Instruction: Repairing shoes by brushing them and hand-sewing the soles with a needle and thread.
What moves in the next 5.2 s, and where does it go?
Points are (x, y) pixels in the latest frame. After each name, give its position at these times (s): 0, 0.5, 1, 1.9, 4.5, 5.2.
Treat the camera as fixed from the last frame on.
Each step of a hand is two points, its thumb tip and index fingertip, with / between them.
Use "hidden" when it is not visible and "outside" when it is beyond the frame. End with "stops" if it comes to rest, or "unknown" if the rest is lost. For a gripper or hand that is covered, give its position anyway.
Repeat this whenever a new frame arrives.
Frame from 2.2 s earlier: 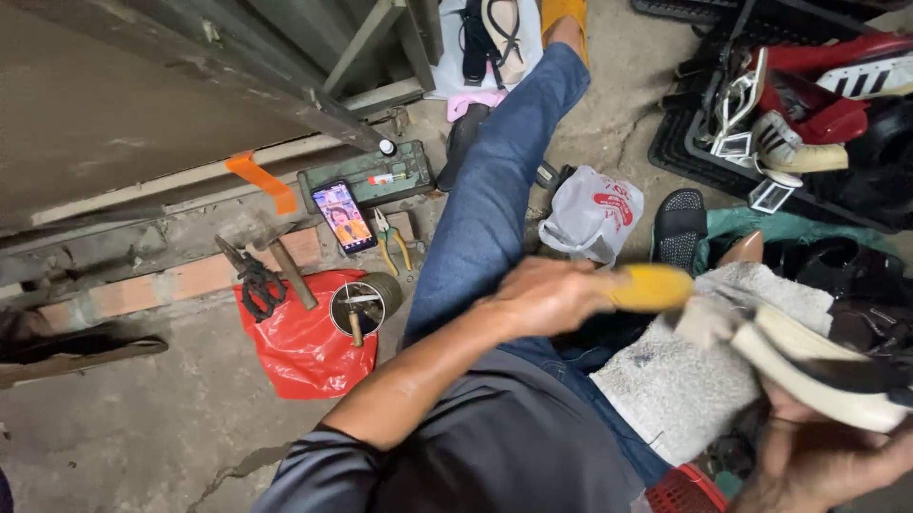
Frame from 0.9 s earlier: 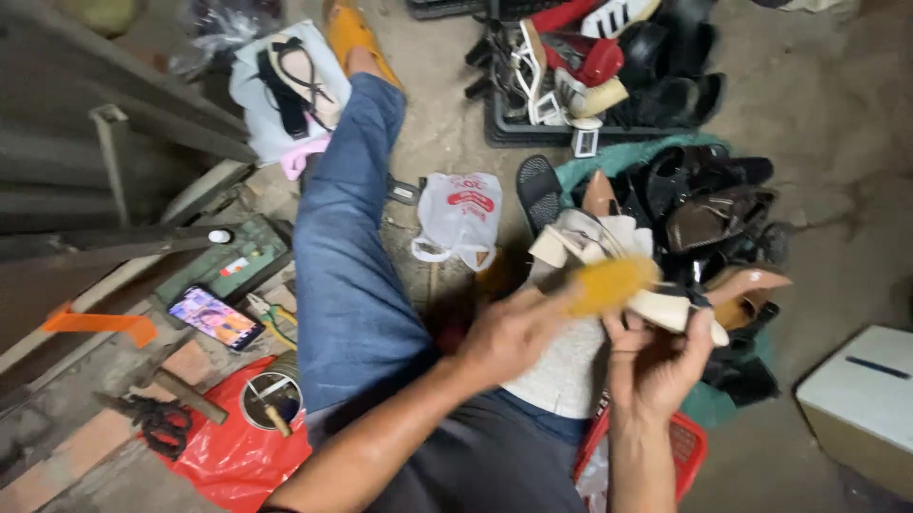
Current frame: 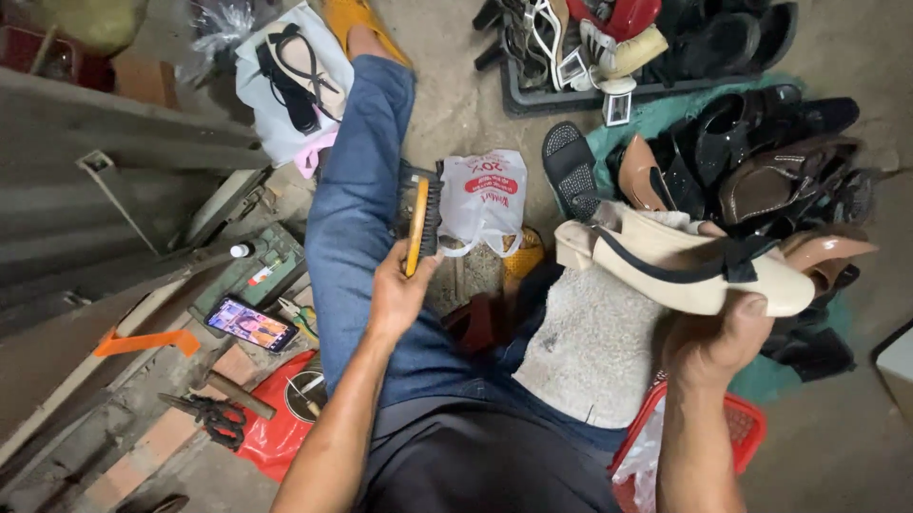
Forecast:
yellow wooden shoe brush: (421, 224) (477, 225) (346, 237) (310, 222) (283, 145) (314, 236)
cream slingback shoe with black bow: (685, 271) (588, 224) (405, 178) (342, 143) (242, 62) (242, 62)
white plastic bag with red print: (481, 200) (481, 200) (496, 214) (487, 153) (177, 78) (177, 78)
left hand: (434, 260)/(428, 253) (484, 267)/(482, 268) (389, 272)/(390, 264) (356, 251)/(361, 235) (308, 170)/(295, 158) (331, 269)/(313, 260)
right hand: (761, 297)/(755, 236) (632, 237)/(636, 201) (461, 162)/(473, 162) (483, 140)/(466, 125) (649, 327)/(678, 279) (594, 270)/(653, 220)

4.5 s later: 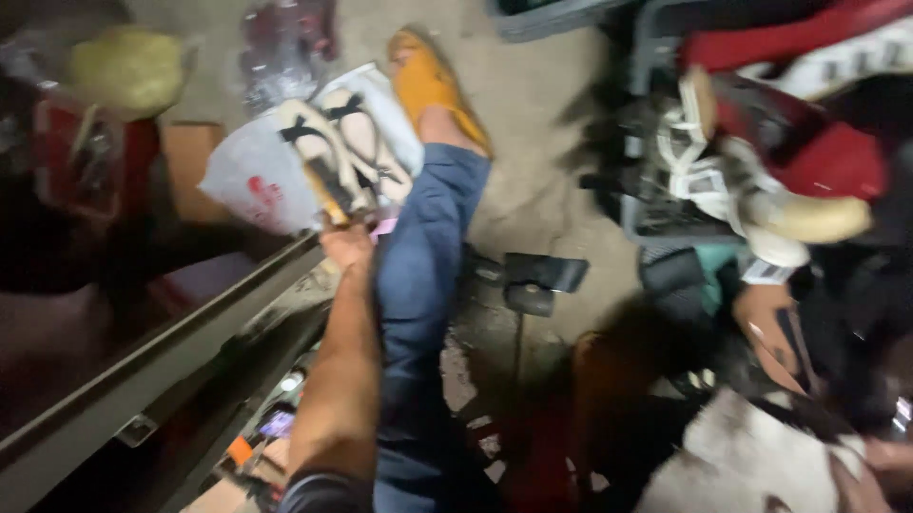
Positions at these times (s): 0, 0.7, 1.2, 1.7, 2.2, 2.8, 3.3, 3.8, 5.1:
yellow wooden shoe brush: (330, 192) (383, 385) (338, 384) (276, 403) (260, 415) (288, 418) (317, 406) (346, 454) (312, 491)
black sandal sole with thread: hidden hidden outside outside outside outside hidden hidden (769, 370)
left hand: (358, 221)/(343, 207) (385, 399)/(365, 388) (338, 399)/(311, 390) (291, 410)/(274, 405) (275, 425)/(244, 416) (291, 433)/(271, 429) (318, 413)/(302, 404) (351, 441)/(332, 438) (342, 496)/(339, 480)
right hand: (763, 503)/(818, 458) outside/(840, 495) (658, 452)/(661, 434) (587, 407)/(598, 391) (622, 457)/(640, 440) (622, 469)/(634, 449) (598, 465)/(594, 437) (764, 496)/(790, 509) outside/(897, 435)

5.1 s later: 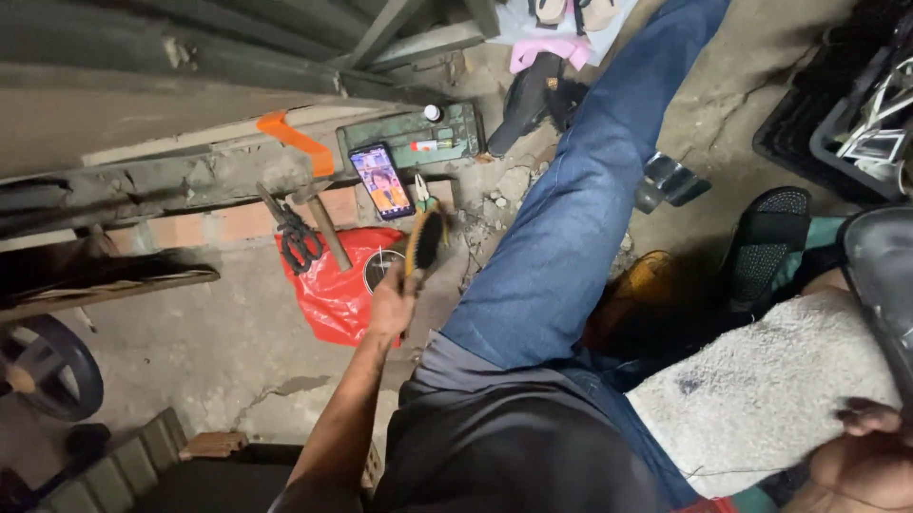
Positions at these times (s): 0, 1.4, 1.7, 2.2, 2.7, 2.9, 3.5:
yellow wooden shoe brush: (422, 245) (486, 180) stops
black sandal sole with thread: (882, 285) outside outside outside outside stops
small brown bottle with white label: (432, 115) (432, 115) (432, 115) (438, 110) (451, 153) (533, 220) (659, 397)
small white bottle cap: (432, 111) (432, 111) (432, 111) (439, 108) (437, 151) (533, 203) outside
left hand: (414, 281)/(412, 272) (415, 202)/(410, 198) (408, 198)/(413, 198) (448, 108)/(425, 115) (424, 145)/(440, 144) (506, 210)/(515, 201) (612, 376)/(644, 344)
right hand: outside/(902, 418) outside outside outside outside (760, 496)/(782, 496) (736, 447)/(737, 470)

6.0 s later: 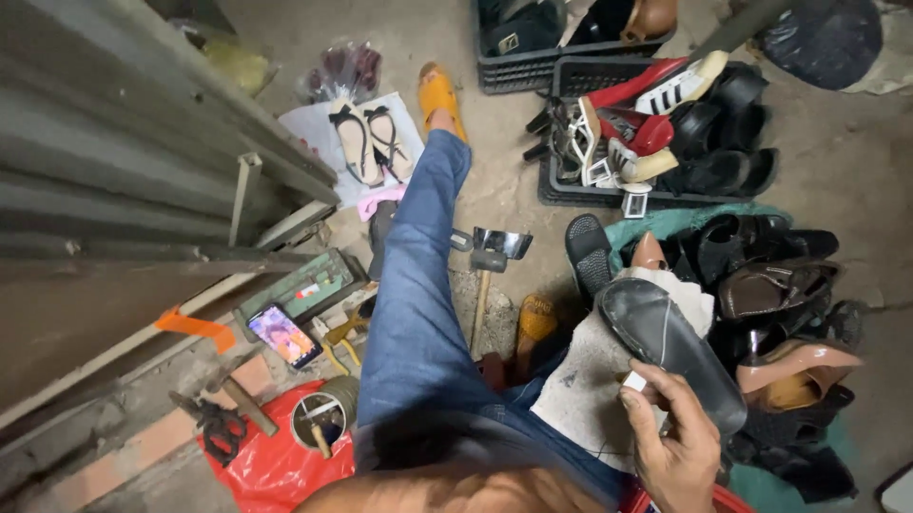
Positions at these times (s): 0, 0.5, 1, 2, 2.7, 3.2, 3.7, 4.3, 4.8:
black sandal sole with thread: (671, 349) (671, 349) (671, 349) (671, 349) (671, 349) (671, 349) (647, 315) (648, 305) hidden
small brown bottle with white label: hidden hidden hidden (523, 416) (518, 411) (373, 291) (302, 278) (300, 264) (300, 264)
small white bottle cap: (635, 382) (632, 374) (628, 392) (583, 421) (577, 410) (378, 276) (301, 271) (297, 262) (297, 262)
wooden-handled sewing awl: (321, 440) (321, 440) (321, 440) (321, 440) (321, 440) hidden hidden hidden (299, 449)
right hand: (624, 399)/(632, 368) (619, 393)/(631, 361) (618, 414)/(632, 382) (601, 439)/(598, 413) (580, 418)/(585, 418) (611, 374)/(627, 360) (648, 361)/(661, 342) (623, 347)/(673, 286) (718, 329)/(713, 350)

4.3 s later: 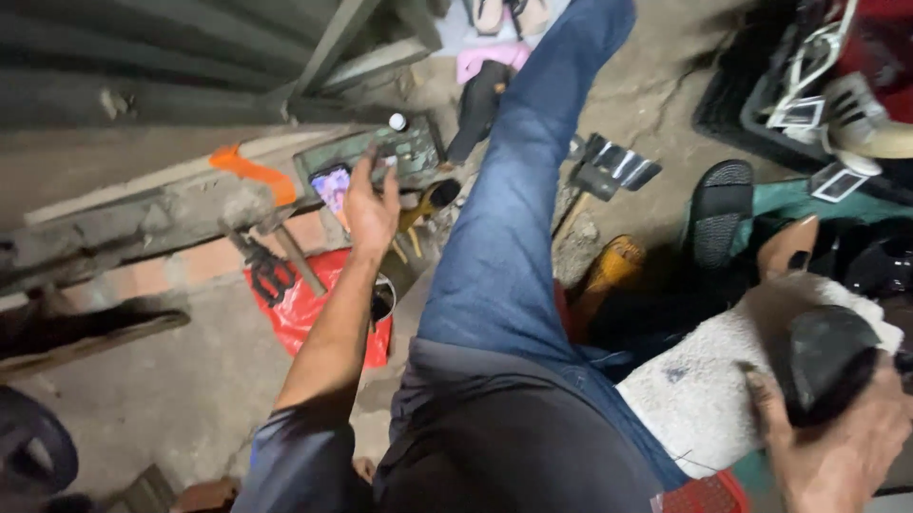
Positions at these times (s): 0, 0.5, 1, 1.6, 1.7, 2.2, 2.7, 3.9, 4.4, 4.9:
black sandal sole with thread: (827, 363) hidden hidden outside outside (674, 457) (656, 278) (781, 350) (753, 378) (742, 362)
wooden-handled sewing awl: hidden (346, 313) (350, 303) (360, 340) (411, 384) outside (574, 425) (725, 473) (750, 402) (811, 424)
left hand: (389, 177)/(373, 153) (365, 305)/(347, 305) (361, 304)/(354, 299) (322, 286)/(340, 273) (355, 310)/(382, 286) (575, 439)/(589, 399) (580, 351)/(567, 344) (740, 481)/(783, 440) (699, 397)/(718, 367) (738, 409)/(773, 385)
right hand: (757, 388)/(888, 364) (865, 403)/(837, 418) unknown

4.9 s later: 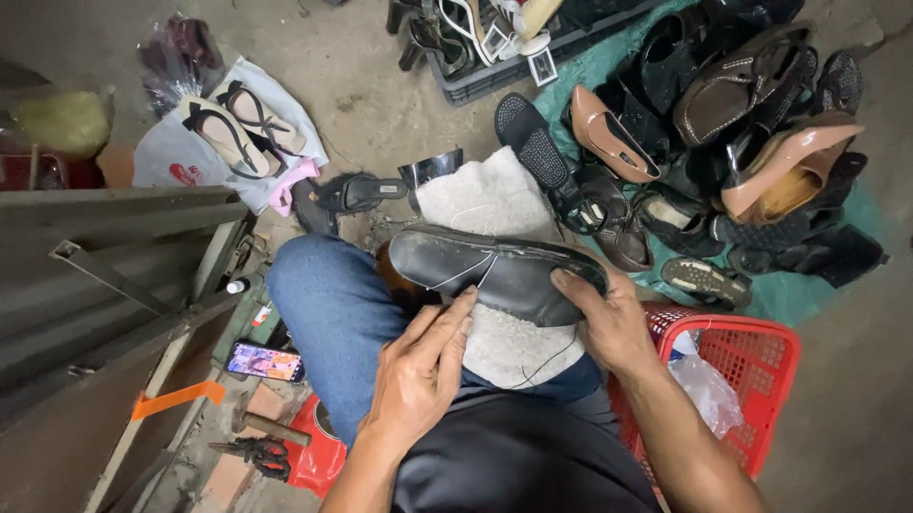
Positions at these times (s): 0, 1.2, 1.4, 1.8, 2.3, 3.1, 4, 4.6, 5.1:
black sandal sole with thread: (496, 272) (424, 320) (425, 318) (425, 323) (413, 325) (399, 333) (407, 313) (401, 295) (407, 294)
wooden-handled sewing awl: (459, 313) (373, 329) (370, 329) hidden hidden hidden hidden hidden hidden
left hand: (464, 325)/(470, 291) (372, 348)/(393, 319) (377, 341)/(400, 316) (374, 341)/(399, 315) (386, 321)/(397, 306) (374, 325)/(377, 312) (379, 315)/(383, 308) (379, 304)/(380, 299) (382, 302)/(383, 295)
right hand: (564, 278)/(549, 263) (450, 377)/(441, 312) (450, 375)/(440, 316) (447, 380)/(440, 310) (440, 358)/(429, 301) (454, 311)/(451, 304) (443, 263)/(443, 262) (438, 270)/(434, 269) (458, 282)/(453, 280)

